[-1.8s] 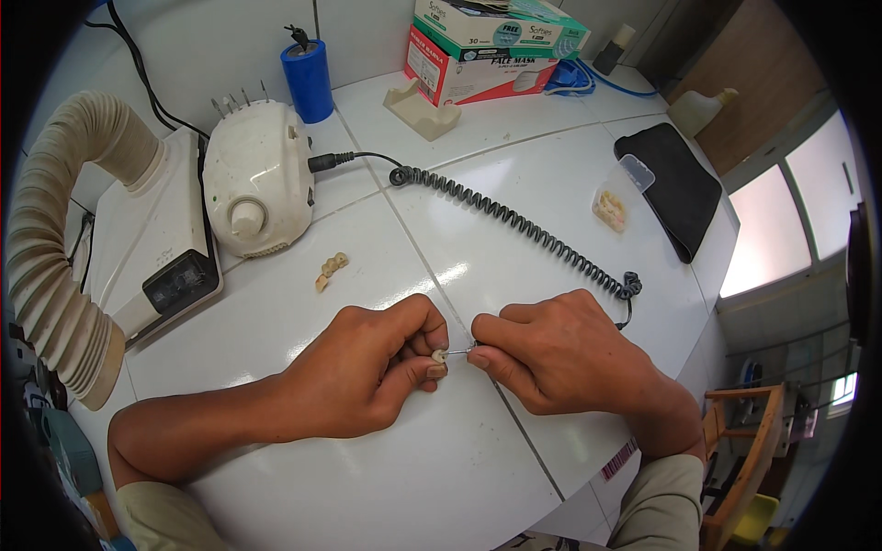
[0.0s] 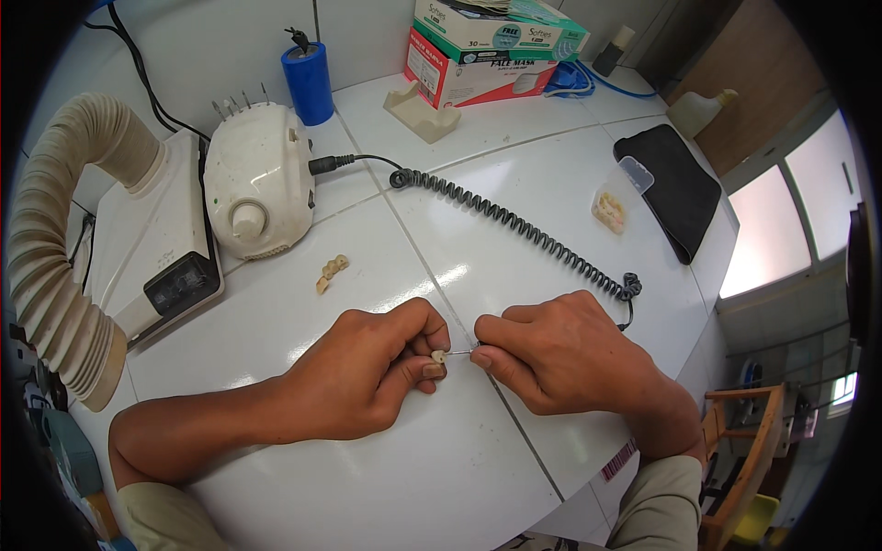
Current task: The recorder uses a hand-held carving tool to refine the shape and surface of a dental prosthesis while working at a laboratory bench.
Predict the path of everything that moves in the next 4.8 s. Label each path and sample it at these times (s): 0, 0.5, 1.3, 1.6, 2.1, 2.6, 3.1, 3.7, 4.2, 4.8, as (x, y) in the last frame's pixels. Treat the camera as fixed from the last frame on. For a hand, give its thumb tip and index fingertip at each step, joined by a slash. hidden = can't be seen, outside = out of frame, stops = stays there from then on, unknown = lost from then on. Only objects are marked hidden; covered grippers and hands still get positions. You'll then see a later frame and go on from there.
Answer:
left hand: (423, 362)/(432, 354) (423, 362)/(431, 353) (423, 362)/(427, 349) (423, 362)/(426, 350) (428, 366)/(428, 350) (430, 367)/(430, 351) (434, 371)/(431, 350) (439, 379)/(430, 356) stops

